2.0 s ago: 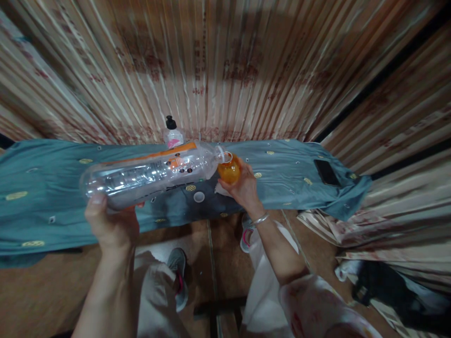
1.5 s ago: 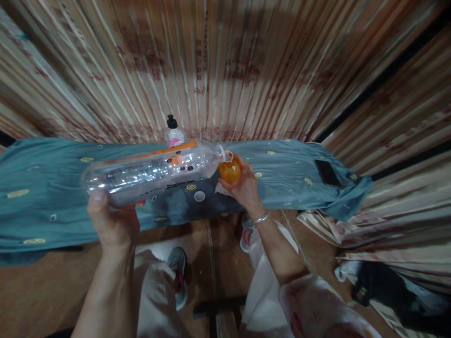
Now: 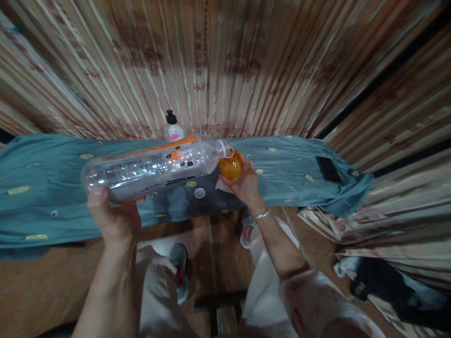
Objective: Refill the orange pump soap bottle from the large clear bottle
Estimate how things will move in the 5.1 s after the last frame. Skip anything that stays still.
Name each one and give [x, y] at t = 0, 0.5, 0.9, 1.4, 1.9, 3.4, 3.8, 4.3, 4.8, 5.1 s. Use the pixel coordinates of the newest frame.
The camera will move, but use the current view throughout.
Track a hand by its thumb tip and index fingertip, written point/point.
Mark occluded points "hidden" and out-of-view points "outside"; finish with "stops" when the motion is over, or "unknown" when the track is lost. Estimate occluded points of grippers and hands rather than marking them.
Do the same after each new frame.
left hand: [105, 185]/[111, 158] [106, 183]/[117, 162] [105, 184]/[110, 160] [106, 184]/[114, 162] [105, 184]/[120, 164] [106, 183]/[116, 164] [106, 184]/[118, 165] [106, 185]/[116, 164] [102, 185]/[112, 165] [103, 185]/[112, 167]

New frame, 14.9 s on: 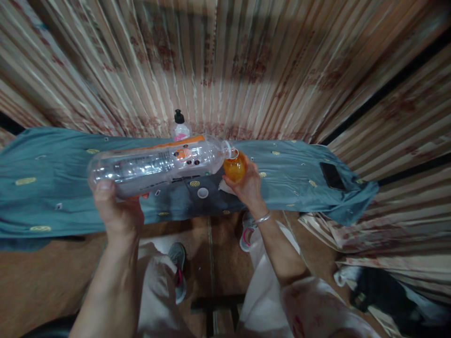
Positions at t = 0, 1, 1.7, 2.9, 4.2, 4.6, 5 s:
large clear bottle with orange label: [161, 165] [160, 165] [160, 165] [160, 166] [163, 155] [169, 157] [165, 160]
left hand: [115, 179]/[120, 155] [115, 178]/[119, 155] [114, 178]/[117, 154] [111, 179]/[120, 158] [116, 162]/[114, 150] [126, 163]/[139, 157] [126, 168]/[140, 159]

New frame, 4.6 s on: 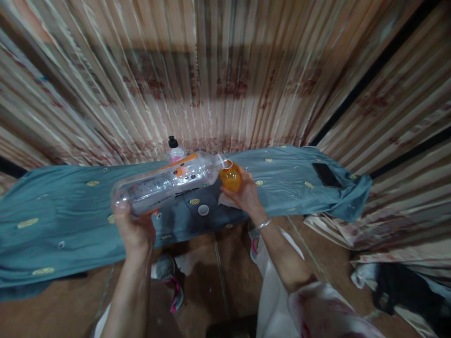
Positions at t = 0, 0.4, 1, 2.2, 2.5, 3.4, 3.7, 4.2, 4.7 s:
large clear bottle with orange label: [168, 184] [165, 188] [165, 187] [164, 184] [163, 185] [162, 186] [161, 187] [160, 187] [157, 187]
left hand: [130, 198]/[140, 189] [130, 203]/[141, 190] [132, 203]/[141, 190] [126, 201]/[146, 187] [122, 205]/[140, 187] [138, 207]/[130, 187] [140, 206]/[127, 185] [139, 207]/[128, 188] [135, 207]/[125, 189]

